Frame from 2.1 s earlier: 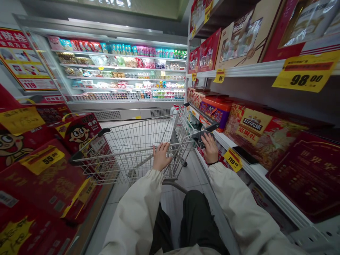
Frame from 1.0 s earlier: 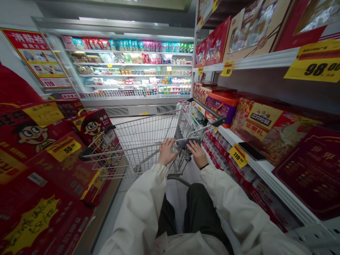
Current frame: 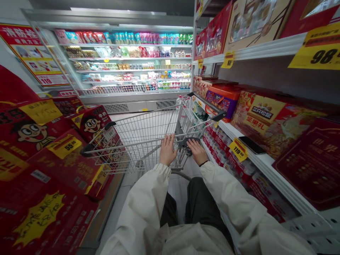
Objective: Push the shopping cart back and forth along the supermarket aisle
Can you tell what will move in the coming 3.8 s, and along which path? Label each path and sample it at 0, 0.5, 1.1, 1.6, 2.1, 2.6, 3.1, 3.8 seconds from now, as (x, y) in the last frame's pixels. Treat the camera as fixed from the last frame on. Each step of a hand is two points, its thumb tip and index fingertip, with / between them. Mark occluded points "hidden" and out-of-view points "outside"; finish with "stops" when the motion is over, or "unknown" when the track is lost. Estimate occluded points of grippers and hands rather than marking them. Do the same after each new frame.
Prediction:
dark gray cloth: (190, 144) (191, 143) (191, 143) (186, 151) (188, 147) (190, 146) (187, 152) (191, 145)
left hand: (174, 151)/(174, 135) (174, 152)/(174, 136) (174, 153)/(174, 136) (174, 153)/(175, 136) (164, 152)/(165, 138) (164, 152)/(166, 137) (166, 151)/(168, 137) (169, 155)/(171, 140)
right hand: (196, 149)/(186, 142) (195, 148)/(187, 141) (194, 149)/(187, 142) (190, 155)/(183, 150) (192, 153)/(184, 146) (195, 151)/(187, 145) (192, 156)/(184, 152) (195, 151)/(187, 142)

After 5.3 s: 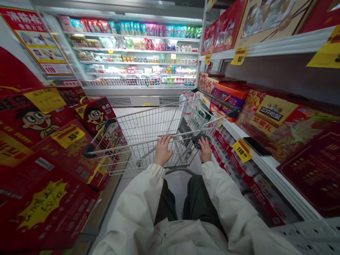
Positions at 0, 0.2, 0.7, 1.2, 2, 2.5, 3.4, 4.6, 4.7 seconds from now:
metal wire shopping cart: (160, 133) (160, 134) (159, 134) (161, 134) (164, 134) (164, 134) (164, 134) (166, 137) (166, 137)
dark gray cloth: (202, 142) (195, 150) (187, 144) (182, 149) (188, 144) (184, 144) (180, 151) (187, 142) (190, 138)
left hand: (169, 150)/(171, 136) (169, 151)/(171, 136) (159, 153)/(161, 138) (160, 151)/(163, 138) (170, 151)/(171, 137) (156, 153)/(156, 139) (155, 155)/(157, 141) (156, 161)/(159, 145) unknown
right hand: (203, 149)/(197, 140) (198, 157)/(191, 149) (193, 151)/(185, 143) (188, 154)/(180, 147) (194, 150)/(185, 143) (190, 151)/(182, 144) (186, 156)/(177, 152) (195, 148)/(187, 141) (197, 144)/(190, 137)

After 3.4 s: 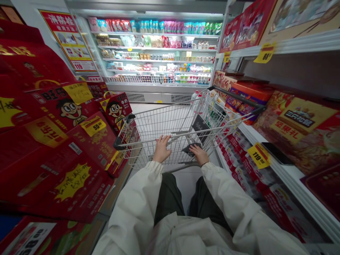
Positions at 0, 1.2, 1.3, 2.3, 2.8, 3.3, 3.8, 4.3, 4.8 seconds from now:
metal wire shopping cart: (178, 130) (179, 133) (180, 133) (187, 130) (188, 130) (189, 130) (188, 130) stops
dark gray cloth: (192, 149) (201, 140) (204, 136) (213, 131) (215, 132) (207, 143) (204, 142) (200, 148) (197, 149)
right hand: (197, 154)/(188, 149) (208, 147)/(201, 139) (211, 143)/(204, 135) (218, 134)/(211, 128) (222, 138)/(215, 129) (212, 149)/(204, 143) (210, 150)/(203, 143) (206, 153)/(198, 147) (202, 154)/(194, 148)

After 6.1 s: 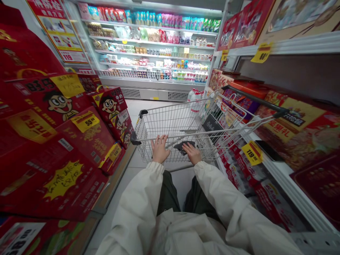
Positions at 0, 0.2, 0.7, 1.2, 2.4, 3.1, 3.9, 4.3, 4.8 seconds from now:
dark gray cloth: (184, 147) (182, 152) (181, 152) (178, 152) (168, 150) (165, 154) (170, 141) (194, 136) (195, 132)
left hand: (168, 150)/(168, 136) (168, 150)/(168, 136) (162, 150)/(163, 137) (162, 150)/(163, 136) (149, 152)/(151, 138) (148, 154)/(150, 139) (145, 154)/(150, 138) (146, 152)/(150, 137) (146, 149)/(151, 136)
right hand: (189, 151)/(181, 146) (188, 155)/(180, 151) (186, 153)/(179, 151) (182, 154)/(175, 152) (171, 153)/(166, 151) (167, 155)/(162, 154) (178, 145)/(171, 140) (201, 141)/(194, 137) (200, 138)/(193, 133)

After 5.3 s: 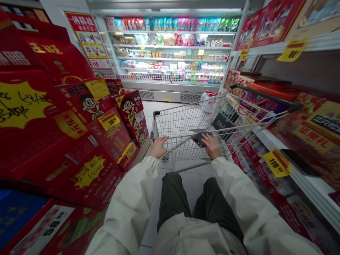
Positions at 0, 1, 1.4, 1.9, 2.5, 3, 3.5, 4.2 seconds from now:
dark gray cloth: (201, 139) (175, 149) (174, 151) (173, 153) (166, 153) (162, 152) (161, 154) (161, 158)
left hand: (164, 149)/(169, 137) (157, 153)/(161, 140) (157, 153)/(161, 140) (157, 152)/(161, 139) (152, 153)/(155, 140) (151, 150)/(156, 142) (151, 153)/(156, 141) (151, 153)/(156, 141)
right hand: (207, 143)/(199, 140) (180, 153)/(173, 150) (179, 154)/(172, 150) (176, 155)/(170, 153) (169, 157)/(164, 154) (166, 156)/(160, 154) (164, 157)/(158, 154) (163, 159)/(159, 158)

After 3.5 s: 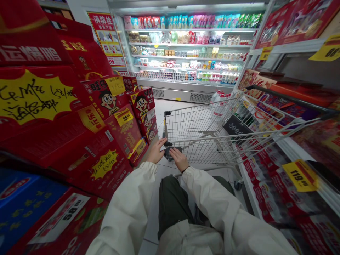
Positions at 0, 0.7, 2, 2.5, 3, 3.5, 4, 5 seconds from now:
dark gray cloth: (172, 153) (171, 157) (182, 146) (184, 148) (187, 147) (195, 146) (201, 147) (210, 145)
left hand: (162, 151)/(168, 139) (162, 151)/(168, 139) (160, 156)/(167, 141) (163, 154)/(172, 140) (172, 152)/(182, 141) (173, 154)/(182, 141) (191, 147)/(199, 138) (192, 148)/(201, 138)
right hand: (174, 156)/(168, 153) (174, 158)/(169, 156) (186, 151)/(178, 147) (188, 151)/(182, 149) (191, 150)/(185, 147) (201, 151)/(194, 146) (207, 151)/(199, 145) (217, 150)/(208, 143)

